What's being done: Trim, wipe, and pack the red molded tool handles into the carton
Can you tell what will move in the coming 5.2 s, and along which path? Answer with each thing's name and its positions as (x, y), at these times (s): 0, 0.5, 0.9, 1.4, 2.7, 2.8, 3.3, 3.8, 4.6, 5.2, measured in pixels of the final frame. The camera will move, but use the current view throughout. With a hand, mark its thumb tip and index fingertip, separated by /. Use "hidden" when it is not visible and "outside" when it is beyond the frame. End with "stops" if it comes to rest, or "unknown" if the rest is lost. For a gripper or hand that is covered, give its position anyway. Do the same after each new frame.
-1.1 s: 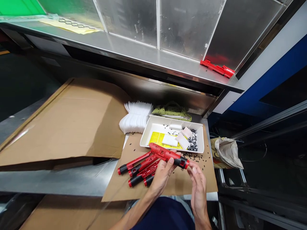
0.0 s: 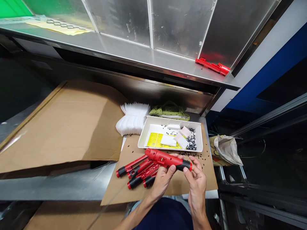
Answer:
red and black tool handle: (168, 160) (169, 160) (167, 165) (163, 154) (164, 156) (164, 156) (181, 153) (182, 160) (182, 166) (183, 168)
metal nail clipper: hidden hidden hidden hidden (198, 173) (197, 174) (213, 173) (195, 185) (187, 190) (187, 192)
left hand: (174, 165)/(177, 154) (175, 165)/(179, 157) (178, 168)/(177, 157) (164, 154)/(168, 146) (162, 153)/(168, 147) (162, 153)/(167, 145) (180, 157)/(183, 145) (177, 154)/(190, 157) (179, 163)/(185, 153) (180, 164)/(188, 153)
right hand: (185, 167)/(183, 164) (184, 168)/(182, 165) (184, 167)/(182, 164) (202, 164)/(198, 172) (203, 168)/(196, 173) (202, 168)/(195, 173) (212, 178)/(218, 169) (194, 192)/(201, 189) (188, 198)/(193, 196) (187, 199)/(191, 199)

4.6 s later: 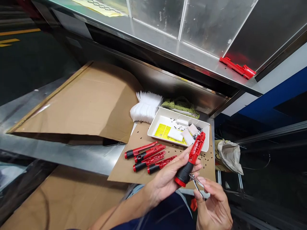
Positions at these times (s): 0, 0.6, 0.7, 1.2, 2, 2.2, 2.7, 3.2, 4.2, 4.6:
red and black tool handle: (191, 160) (193, 162) (193, 162) (195, 163) (196, 164) (196, 164) (195, 164) (197, 165) (197, 164) (192, 160)
metal nail clipper: (197, 183) (197, 185) (197, 185) (201, 187) (197, 187) (197, 188) (200, 186) (200, 188) (207, 188) (213, 169)
left hand: (191, 155)/(195, 148) (192, 157)/(198, 149) (192, 157)/(198, 149) (194, 158)/(199, 149) (197, 161)/(200, 150) (198, 162)/(200, 151) (196, 159)/(200, 150) (198, 160)/(202, 151) (196, 158)/(200, 151) (189, 151)/(197, 151)
right hand: (197, 190)/(203, 189) (196, 191)/(201, 191) (196, 190)/(201, 191) (204, 193)/(209, 196) (197, 191)/(202, 191) (196, 191)/(200, 192) (200, 190)/(207, 190) (203, 192)/(207, 194) (209, 192)/(214, 194) (211, 169)/(217, 164)

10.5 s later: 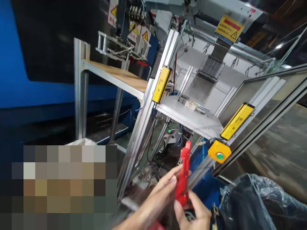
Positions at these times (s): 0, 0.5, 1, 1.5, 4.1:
red molded plastic shell: (183, 174) (196, 96) (191, 100) (190, 102) hidden
left hand: (175, 175)/(184, 164) (167, 120)/(172, 110) stops
right hand: (180, 199)/(183, 189) (195, 101)/(199, 105) (189, 102)/(194, 103) (189, 104)/(193, 104) unknown

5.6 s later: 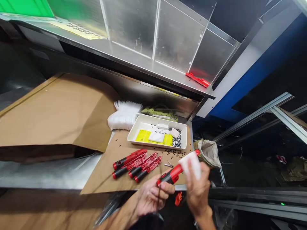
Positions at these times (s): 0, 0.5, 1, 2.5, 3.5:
white wiping sponge: (191, 165) (185, 167) (182, 166) (219, 155) (203, 163)
left hand: (174, 172)/(161, 185) (173, 164)/(174, 183) (173, 165)/(168, 183) (178, 164)/(185, 166) (178, 165)/(183, 174)
right hand: (191, 174)/(191, 160) (186, 174)/(185, 160) (184, 172)/(181, 157) (216, 160)/(213, 151) (202, 167)/(201, 155)

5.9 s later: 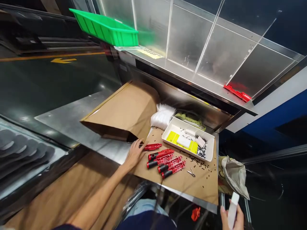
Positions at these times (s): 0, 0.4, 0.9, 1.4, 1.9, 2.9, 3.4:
red and black tool handle: (161, 154) (162, 153) (177, 182) (193, 185) (198, 182) (201, 185) (201, 181)
white wiping sponge: hidden (211, 189) (193, 168) (211, 177) (219, 178) (206, 190) (236, 187)
left hand: (147, 150)/(149, 145) (159, 154)/(158, 152) (175, 168)/(180, 185) (186, 170)/(198, 181) (196, 197)/(197, 185) (192, 192)/(195, 183) (191, 187)/(198, 182)

